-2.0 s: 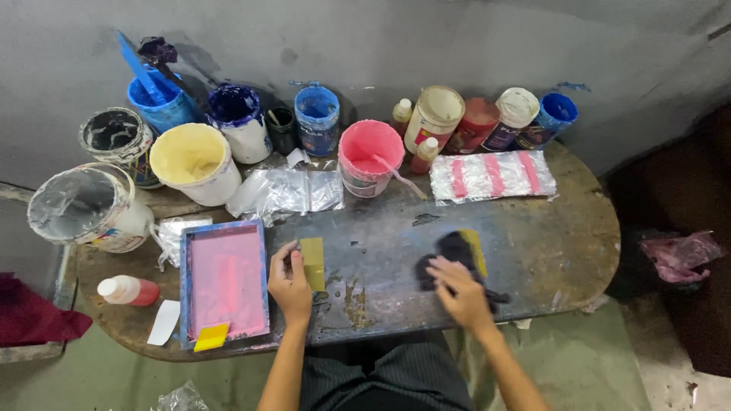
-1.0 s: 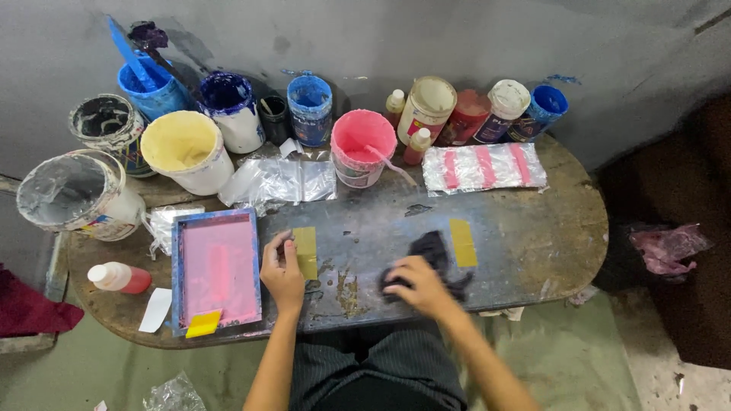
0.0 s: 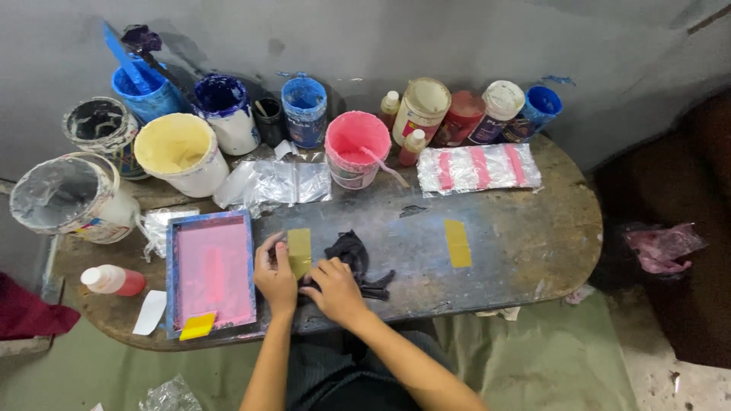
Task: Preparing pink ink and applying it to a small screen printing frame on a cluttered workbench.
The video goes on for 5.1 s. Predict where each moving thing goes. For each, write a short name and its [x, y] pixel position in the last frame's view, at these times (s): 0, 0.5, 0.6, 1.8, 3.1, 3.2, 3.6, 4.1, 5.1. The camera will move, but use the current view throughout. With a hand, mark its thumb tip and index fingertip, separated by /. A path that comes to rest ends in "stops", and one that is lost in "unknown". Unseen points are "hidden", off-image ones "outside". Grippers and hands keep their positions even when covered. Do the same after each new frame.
black cloth rag: [348, 263] [493, 259] [482, 263] [397, 273] [334, 228] [344, 222] [458, 227] [460, 227] [455, 244]
pink ink bucket: [356, 150] [356, 150] [356, 150] [356, 150] [356, 150] [356, 150] [356, 150] [355, 148] [369, 217]
left hand: [279, 243]/[279, 234] [280, 242]/[281, 235] [279, 243]/[280, 236] [277, 245]/[279, 236] [274, 246]/[277, 236] [274, 246]/[277, 236] [344, 221]/[315, 202] [383, 170]/[318, 172] [373, 248]/[306, 206]
right hand: [300, 291]/[310, 281] [467, 243]/[474, 253] [452, 248]/[454, 257] [356, 276]/[363, 281] [300, 238]/[293, 225] [318, 232]/[312, 220] [434, 224]/[435, 212] [435, 224]/[435, 212] [372, 305]/[404, 263]

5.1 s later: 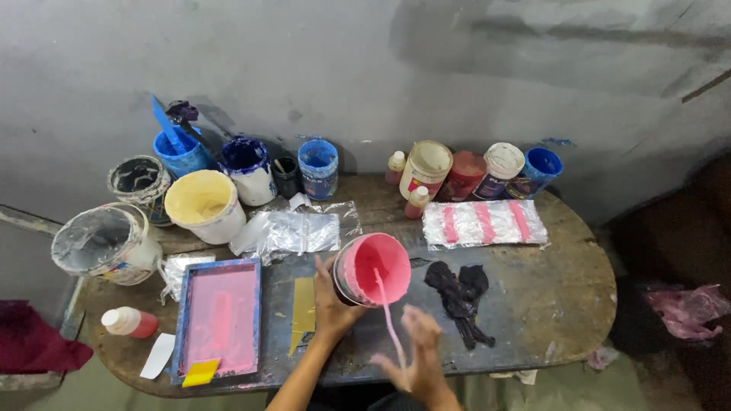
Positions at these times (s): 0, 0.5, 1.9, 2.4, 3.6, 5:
pink ink bucket: [372, 271] [380, 283] [365, 296] [367, 293] [371, 306] [372, 302]
pink-coated stirring stick: [389, 323] [398, 346] [403, 347] [373, 356] [379, 376] [409, 377]
left hand: [376, 301]/[314, 257] [373, 311]/[350, 257] [361, 303]/[346, 259] [363, 310]/[345, 256] [363, 309]/[349, 267] [365, 312]/[348, 265]
right hand: [372, 360]/[405, 319] [406, 369]/[389, 375] [416, 361]/[398, 368] [370, 386]/[367, 396] [368, 393]/[372, 410] [409, 381]/[409, 408]

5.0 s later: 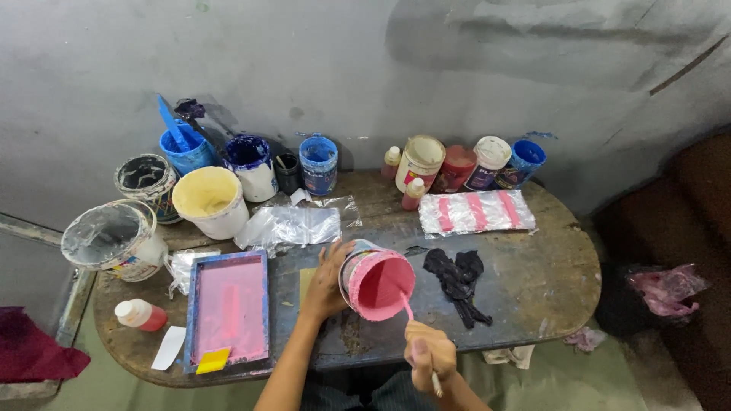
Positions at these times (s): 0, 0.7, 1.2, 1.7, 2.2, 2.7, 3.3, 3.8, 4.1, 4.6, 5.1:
pink-coated stirring stick: [418, 338] [399, 332] [383, 336] [394, 335] [397, 336] [400, 321] [390, 330] [393, 319] [394, 326] [387, 326] [386, 328]
right hand: [419, 340]/[420, 366] [402, 334]/[396, 361] [381, 339]/[384, 367] [396, 337]/[397, 361] [405, 341]/[402, 364] [397, 329]/[394, 346] [399, 340]/[390, 358] [399, 318]/[392, 343] [391, 326]/[390, 353] [389, 329]/[389, 356] [385, 333]/[384, 360]

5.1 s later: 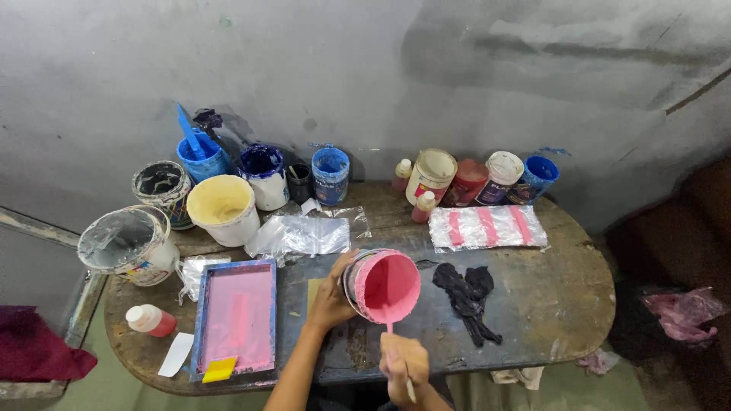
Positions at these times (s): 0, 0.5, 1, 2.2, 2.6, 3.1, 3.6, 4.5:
pink ink bucket: [383, 285] [383, 289] [380, 288] [373, 281] [371, 277] [384, 268] [387, 274] [385, 282]
pink-coated stirring stick: [395, 345] [396, 348] [391, 339] [399, 335] [403, 329] [408, 318] [411, 323] [413, 326]
left hand: [375, 308]/[354, 260] [374, 306]/[355, 262] [374, 303]/[352, 262] [372, 303]/[347, 256] [375, 309]/[356, 257] [397, 306]/[356, 260] [388, 299]/[362, 247] [387, 304]/[359, 248]
right hand: [394, 350]/[392, 378] [394, 356]/[395, 381] [389, 358]/[389, 373] [414, 332]/[403, 359] [415, 322]/[398, 330] [427, 312]/[405, 320] [404, 324]/[409, 324] [408, 329]/[403, 327]

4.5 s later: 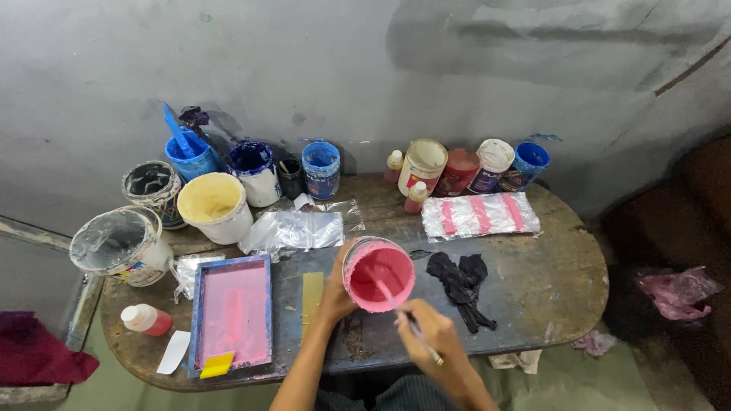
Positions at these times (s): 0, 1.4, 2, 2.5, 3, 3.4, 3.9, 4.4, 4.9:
pink-coated stirring stick: [405, 316] [394, 328] [399, 326] [418, 317] [409, 328] [408, 332] [405, 338] [412, 340] [412, 340]
left hand: [381, 296]/[352, 241] [382, 295]/[353, 242] [381, 291]/[355, 242] [382, 293]/[354, 242] [383, 295]/[354, 242] [382, 299]/[352, 245] [385, 300]/[358, 248] [383, 301]/[357, 249] [383, 300]/[362, 255]
right hand: [400, 320]/[396, 317] [390, 325]/[384, 330] [394, 322]/[391, 323] [411, 315]/[408, 308] [405, 331]/[401, 321] [403, 330]/[398, 327] [401, 333]/[395, 331] [406, 336]/[401, 329] [406, 334]/[399, 321]

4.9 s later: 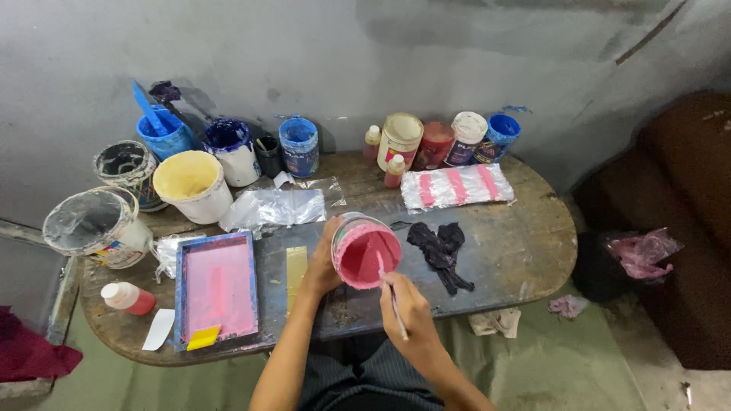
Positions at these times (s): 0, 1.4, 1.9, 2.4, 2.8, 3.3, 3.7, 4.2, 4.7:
pink-coated stirring stick: [391, 295] [390, 289] [394, 287] [397, 280] [379, 285] [374, 284] [369, 293] [368, 296] [390, 291]
right hand: [385, 289]/[378, 278] [380, 283]/[375, 282] [386, 284]/[380, 269] [391, 273]/[384, 254] [368, 281]/[360, 253] [379, 293]/[363, 267] [361, 288]/[348, 277] [366, 298]/[353, 286] [384, 287]/[374, 277]

